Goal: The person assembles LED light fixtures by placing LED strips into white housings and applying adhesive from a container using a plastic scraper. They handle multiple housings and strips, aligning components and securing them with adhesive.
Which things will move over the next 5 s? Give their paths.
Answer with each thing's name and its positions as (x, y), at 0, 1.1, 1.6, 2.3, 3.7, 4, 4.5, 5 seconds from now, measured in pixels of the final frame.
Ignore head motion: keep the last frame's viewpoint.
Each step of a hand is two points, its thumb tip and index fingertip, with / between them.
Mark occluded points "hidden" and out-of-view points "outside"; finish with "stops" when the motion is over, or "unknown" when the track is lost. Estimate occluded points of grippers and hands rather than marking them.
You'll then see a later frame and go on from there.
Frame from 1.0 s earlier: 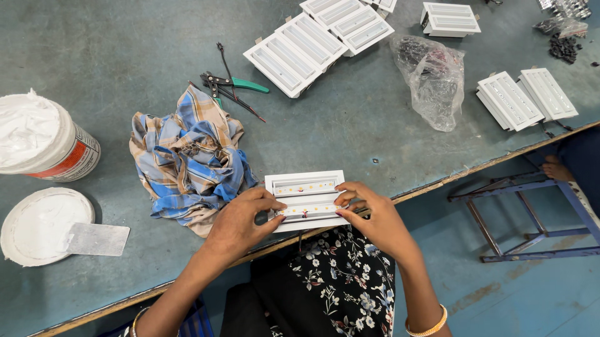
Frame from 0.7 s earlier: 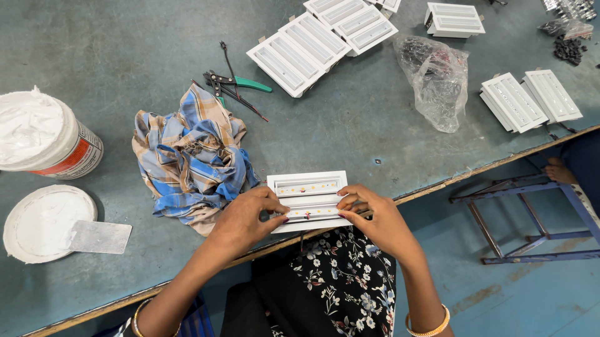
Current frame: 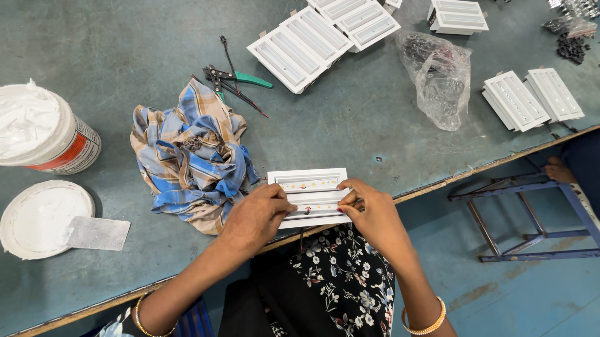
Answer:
white LED fixture housing: (308, 197) (311, 196) (312, 209) (315, 220) (316, 211) stops
white LED strip: (313, 209) (314, 209) (315, 221) (318, 229) (318, 220) stops
left hand: (286, 213)/(292, 209) (292, 234)/(296, 211) (294, 245)/(296, 224) (297, 251)/(298, 232) (296, 242)/(298, 215) (297, 250)/(300, 216) (297, 247)/(298, 206) (302, 245)/(299, 195)
right hand: (339, 205)/(340, 188) (353, 227)/(370, 226) (305, 250)/(304, 236) (311, 250)/(307, 241) (332, 252)/(341, 228) (386, 229)/(395, 229) (347, 209)/(343, 197) (346, 212)/(334, 193)

